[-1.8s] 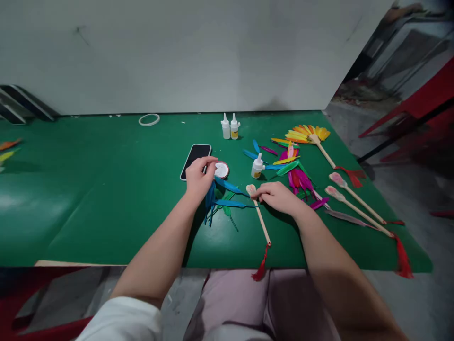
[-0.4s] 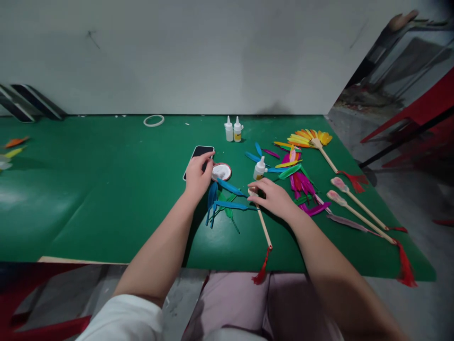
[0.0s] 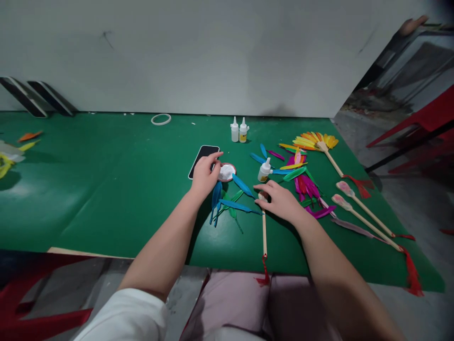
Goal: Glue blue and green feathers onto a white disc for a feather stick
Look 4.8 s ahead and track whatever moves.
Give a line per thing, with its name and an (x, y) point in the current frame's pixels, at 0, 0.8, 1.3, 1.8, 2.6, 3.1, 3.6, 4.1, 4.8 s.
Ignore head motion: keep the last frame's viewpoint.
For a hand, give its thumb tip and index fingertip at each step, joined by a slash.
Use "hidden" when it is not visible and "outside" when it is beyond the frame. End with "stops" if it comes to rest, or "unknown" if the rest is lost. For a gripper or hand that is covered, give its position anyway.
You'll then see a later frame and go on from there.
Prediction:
blue feather: (236, 206) (284, 170) (276, 175) (257, 196) (246, 178) (247, 179) (247, 181) (248, 185) (243, 182)
left hand: (218, 163)/(223, 153) (224, 167)/(231, 162) (233, 172)/(239, 168) (258, 198)/(259, 170) (240, 170)/(239, 171) (236, 168)/(234, 159) (233, 172)/(239, 168) (238, 178)/(243, 174) (242, 169)/(241, 160)
right hand: (256, 200)/(253, 188) (269, 181)/(272, 181) (267, 180)/(269, 186) (252, 207)/(260, 213) (263, 187)/(260, 184) (265, 190)/(263, 193) (262, 194)/(263, 198) (261, 198)/(262, 202) (266, 189)/(267, 195)

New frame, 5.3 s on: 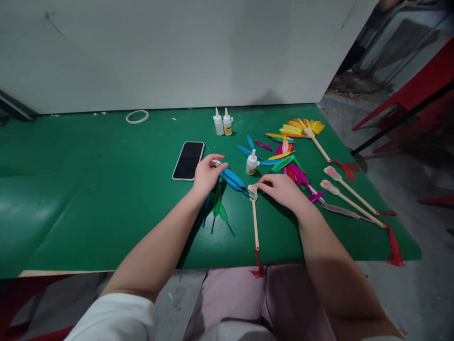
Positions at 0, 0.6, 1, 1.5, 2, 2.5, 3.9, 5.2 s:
right hand: (257, 184)/(258, 189) (253, 192)/(256, 195) (253, 193)/(256, 195) (250, 189)/(251, 194) (254, 185)/(256, 188) (269, 180)/(263, 179) (253, 194)/(255, 197) (252, 195)/(255, 196)

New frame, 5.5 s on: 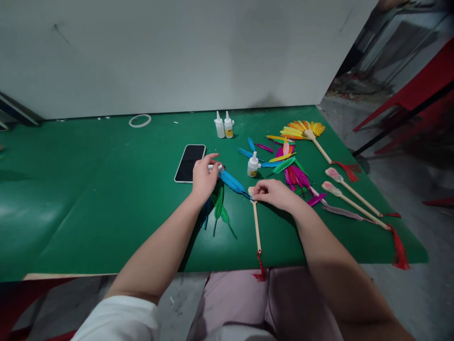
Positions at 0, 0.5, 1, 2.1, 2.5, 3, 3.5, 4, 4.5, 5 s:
blue feather: (232, 181) (237, 185) (240, 185) (241, 179) (239, 170) (238, 171) (238, 172) (248, 180) (247, 177) (244, 174)
white glue bottle with yellow label: (253, 166) (253, 166) (253, 166) (253, 166) (253, 166) (269, 157) (284, 168) (277, 168) (278, 168) (285, 164)
left hand: (216, 164)/(219, 155) (239, 193)/(250, 198) (242, 193)/(253, 199) (231, 174)/(240, 165) (237, 174)/(242, 171) (226, 169)/(236, 164) (230, 173)/(243, 170) (239, 180)/(250, 179) (238, 176)/(247, 175) (235, 175)/(244, 173)
right hand: (253, 197)/(256, 198) (254, 198)/(257, 197) (254, 198)/(257, 197) (253, 185)/(253, 190) (257, 170)/(261, 163) (264, 159)/(264, 154) (287, 153)/(287, 157) (268, 163)/(275, 166) (269, 163)/(276, 166) (281, 155)/(284, 159)

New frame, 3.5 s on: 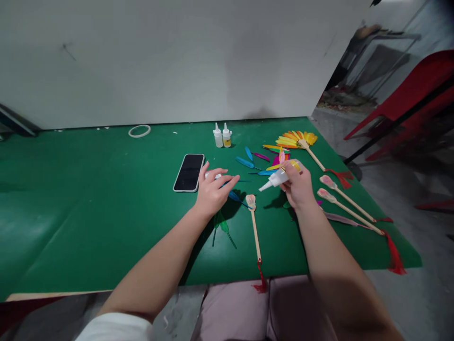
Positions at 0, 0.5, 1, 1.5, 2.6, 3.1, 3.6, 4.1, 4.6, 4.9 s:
blue feather: (237, 181) (246, 188) (246, 185) (243, 183) (248, 189) stops
left hand: (229, 182)/(241, 179) (238, 188)/(249, 187) (237, 185)/(246, 183) (234, 183)/(243, 182) (239, 188)/(249, 188) (239, 187)/(247, 187) stops
right hand: (283, 162)/(283, 166) (266, 172)/(273, 174) (267, 172)/(273, 174) (277, 164)/(281, 167) (275, 164)/(275, 168) (268, 170)/(273, 173) (291, 157)/(283, 165) (292, 154)/(275, 161) (284, 159)/(272, 161) (283, 158)/(269, 161)

